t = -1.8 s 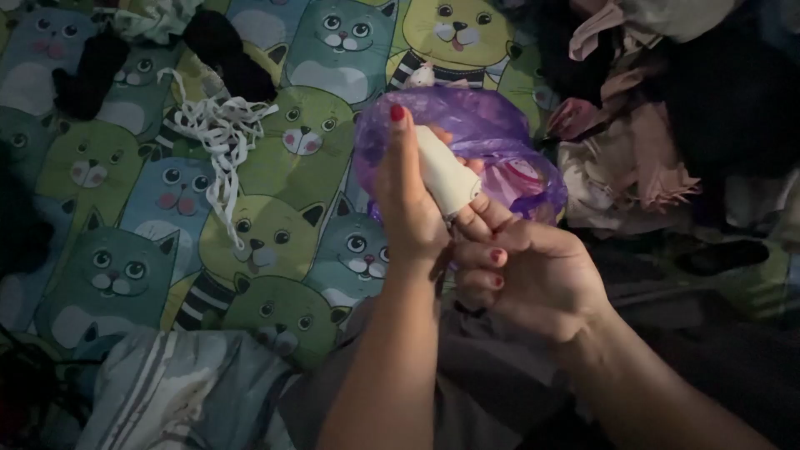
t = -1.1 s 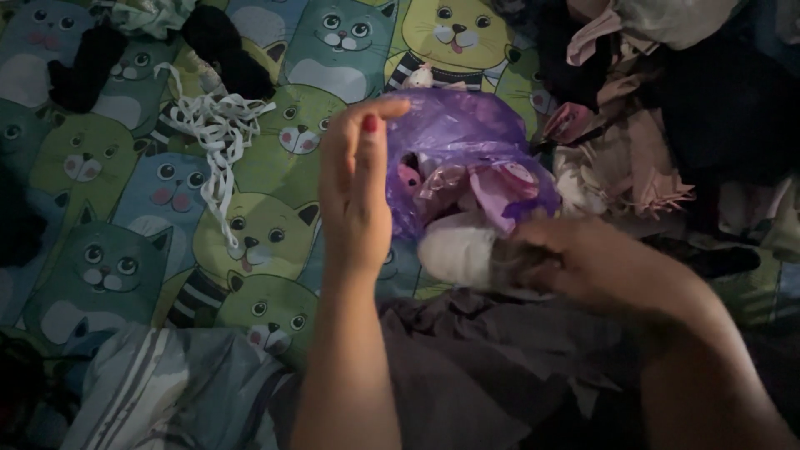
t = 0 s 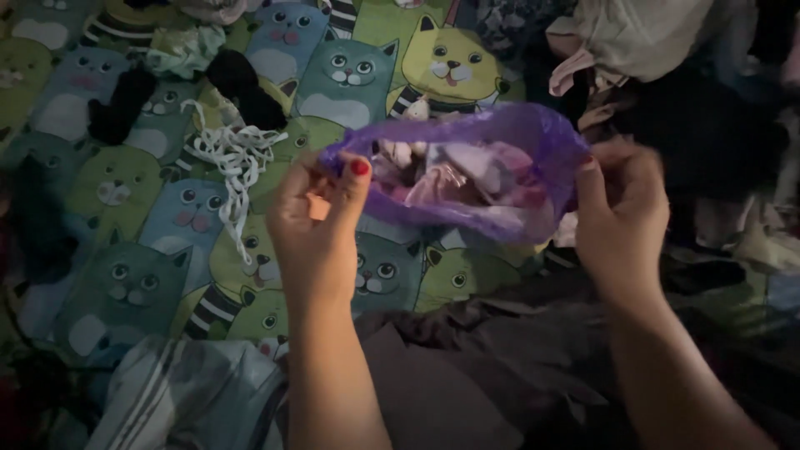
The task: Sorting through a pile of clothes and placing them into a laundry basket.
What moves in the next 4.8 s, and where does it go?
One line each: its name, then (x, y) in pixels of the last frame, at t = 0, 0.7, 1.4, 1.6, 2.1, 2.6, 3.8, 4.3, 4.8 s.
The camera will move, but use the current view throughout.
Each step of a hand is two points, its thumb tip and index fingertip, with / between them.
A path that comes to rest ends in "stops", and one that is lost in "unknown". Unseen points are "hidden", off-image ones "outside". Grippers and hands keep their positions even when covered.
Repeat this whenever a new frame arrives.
purple plastic bag of clothes: (456, 175) (476, 197) (470, 268) (463, 276) (462, 274) (453, 273) (325, 201) (118, 274) (133, 265)
left hand: (360, 166)/(356, 165) (415, 182)/(402, 154) (451, 219)/(465, 212) (458, 227)/(441, 178) (464, 202)/(447, 199) (463, 192)/(453, 191) (250, 223)/(245, 186) (172, 216)/(86, 213) (279, 195)/(248, 183)
right hand: (587, 162)/(595, 157) (618, 196)/(613, 174) (495, 194)/(480, 154) (484, 214)/(492, 171) (481, 195)/(472, 184) (479, 230)/(473, 189) (445, 223)/(437, 199) (453, 225)/(437, 220) (458, 220)/(446, 212)

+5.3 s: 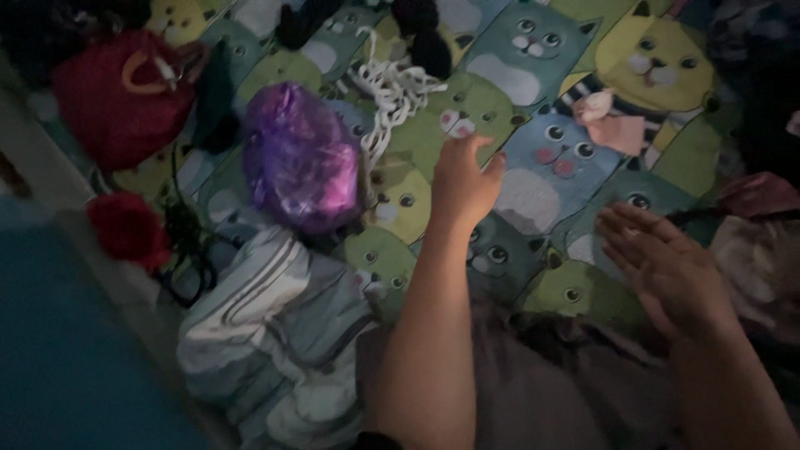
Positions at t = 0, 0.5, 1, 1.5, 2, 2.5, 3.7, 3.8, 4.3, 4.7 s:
rolled pale yellow cloth: (707, 261) (707, 261) (707, 261) (686, 255) (614, 185) (678, 103) stops
left hand: (501, 157)/(487, 141) (528, 183)/(516, 166) (538, 199)/(525, 180) (542, 201)/(529, 181) (556, 191)/(545, 174) (554, 194)/(547, 175) (590, 232)/(600, 211) (631, 247)/(644, 225) outside outside
right hand: (632, 227)/(622, 210) (621, 233)/(617, 208) (628, 223)/(615, 206) (654, 277)/(675, 238) (612, 223)/(593, 182) (640, 180)/(666, 136) outside outside outside outside

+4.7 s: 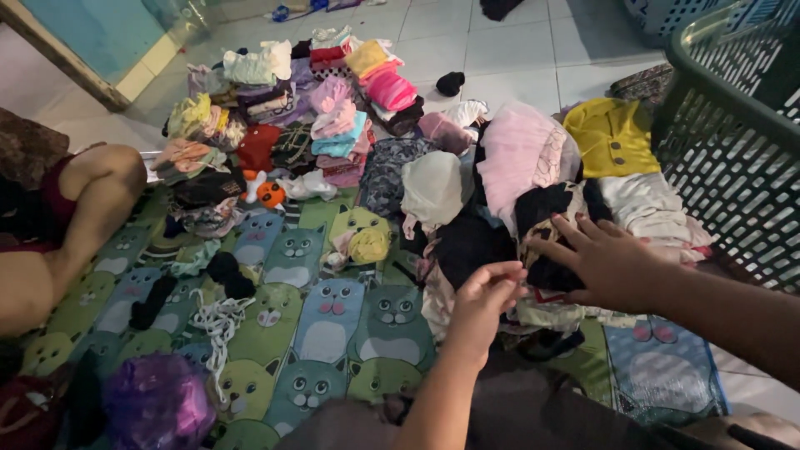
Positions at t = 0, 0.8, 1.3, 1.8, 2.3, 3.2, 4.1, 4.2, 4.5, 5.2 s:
green laundry basket: (738, 150) (738, 150) (738, 150) (738, 150) outside outside outside outside outside outside
left hand: (510, 280)/(520, 266) (540, 279)/(526, 253) (546, 284)/(535, 253) (554, 286)/(541, 254) (542, 279)/(517, 244) (596, 250)/(578, 207) (740, 364)/(733, 328) (753, 437)/(754, 408) outside outside
right hand: (561, 303)/(527, 234) (552, 302)/(538, 238) (581, 258)/(582, 219) (791, 215)/outside (791, 205)/outside (662, 272)/(619, 213) outside outside outside outside

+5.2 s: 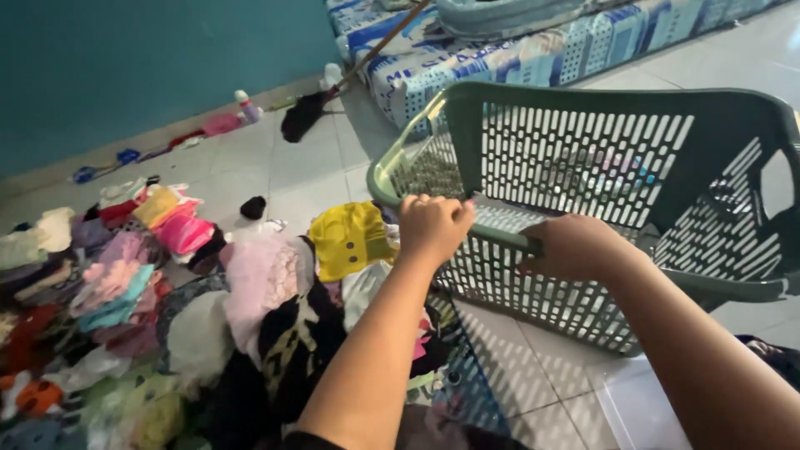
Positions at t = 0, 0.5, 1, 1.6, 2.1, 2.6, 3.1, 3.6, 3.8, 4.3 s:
green laundry basket: (588, 206) (582, 218) (576, 206) (589, 216) (589, 227) (586, 235) (588, 247) (570, 246) stops
left hand: (469, 206)/(457, 220) (481, 235)/(465, 215) (484, 226)/(463, 211) (498, 267)/(472, 238) (475, 278)/(480, 261) (491, 271)/(490, 263) (466, 297)/(465, 295) (374, 277)/(370, 256) (310, 286)/(306, 268) (329, 322)/(314, 291)
right hand: (516, 278)/(530, 252) (538, 271)/(541, 261) (522, 262)/(535, 251) (540, 291)/(562, 292) (545, 316)/(562, 317) (577, 315)/(579, 322) (658, 387)/(649, 370) (562, 342)/(583, 288) (391, 286)/(376, 259) (351, 330)/(348, 296)

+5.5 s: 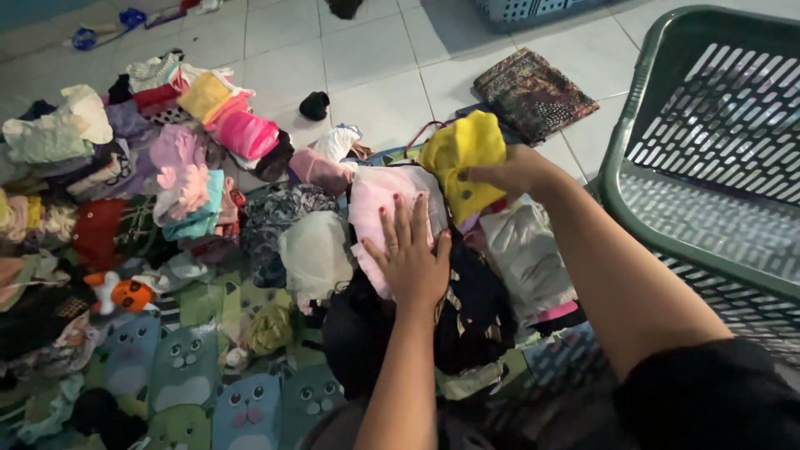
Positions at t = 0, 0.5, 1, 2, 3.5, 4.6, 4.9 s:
green laundry basket: (712, 181) (712, 181) (712, 181) (735, 225) (781, 176) stops
folded stack with yellow buttoned top: (465, 165) (553, 100) (769, 144) (612, 278) (643, 244) (630, 254) (629, 258)
folded stack with tan Sweet shirt: hidden (469, 166) (469, 166) (469, 166) (469, 165) (461, 153) (457, 155)
left hand: (448, 235)/(421, 195) (464, 203)/(438, 174) (764, 126)/(742, 104) (606, 156)/(607, 100) (495, 200)/(468, 161) (461, 181)/(455, 157) (461, 179)/(450, 159)
right hand: (467, 176)/(479, 180) (606, 122)/(585, 97) outside/(771, 141) (627, 272)/(631, 275) (625, 218)/(611, 217) (615, 231)/(597, 228) (613, 233)/(598, 226)

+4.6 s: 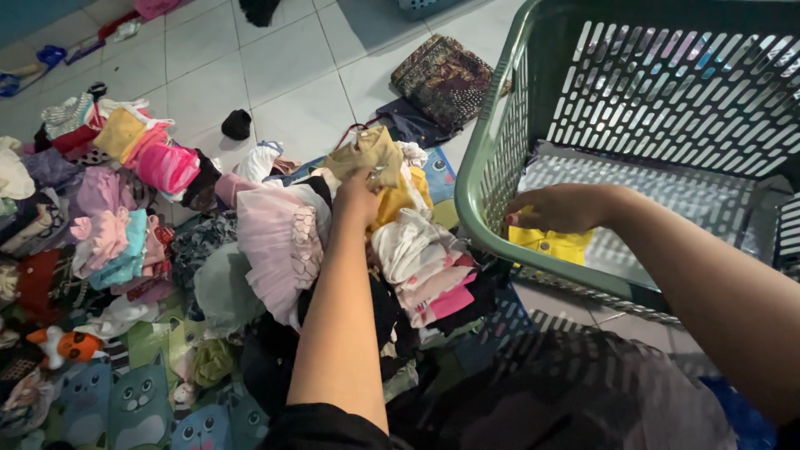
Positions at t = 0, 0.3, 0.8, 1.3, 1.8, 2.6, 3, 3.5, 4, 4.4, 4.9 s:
green laundry basket: (644, 156) (644, 156) (644, 156) (644, 156) (644, 156) (644, 156) (644, 156) (644, 156) (644, 156) (793, 151) (783, 149)
folded stack with yellow buttoned top: (550, 238) (549, 242) (551, 241) (559, 242) (577, 220) stops
folded stack with tan Sweet shirt: (369, 162) (366, 166) (369, 167) (340, 137) outside (644, 40) (644, 50) (622, 74) (613, 78) (603, 109) (595, 129)
left hand: (379, 188)/(371, 165) (378, 187)/(367, 167) (386, 198)/(374, 161) (341, 148)/(322, 132) (399, 56)/outside (550, 38)/(532, 43) (592, 43)/(586, 49) (579, 75)/(567, 64) (571, 70)/(538, 78) (494, 86)/(473, 58) (487, 106)/(473, 41)
right hand: (517, 223)/(506, 220) (512, 226)/(506, 219) (514, 226)/(508, 218) (519, 227)/(515, 218) (562, 89)/(525, 113) (655, 51)/(628, 55) (645, 79)/(625, 78) (632, 83)/(604, 91) (598, 91)/(589, 94) (585, 124)/(588, 109) (575, 141)/(577, 120)

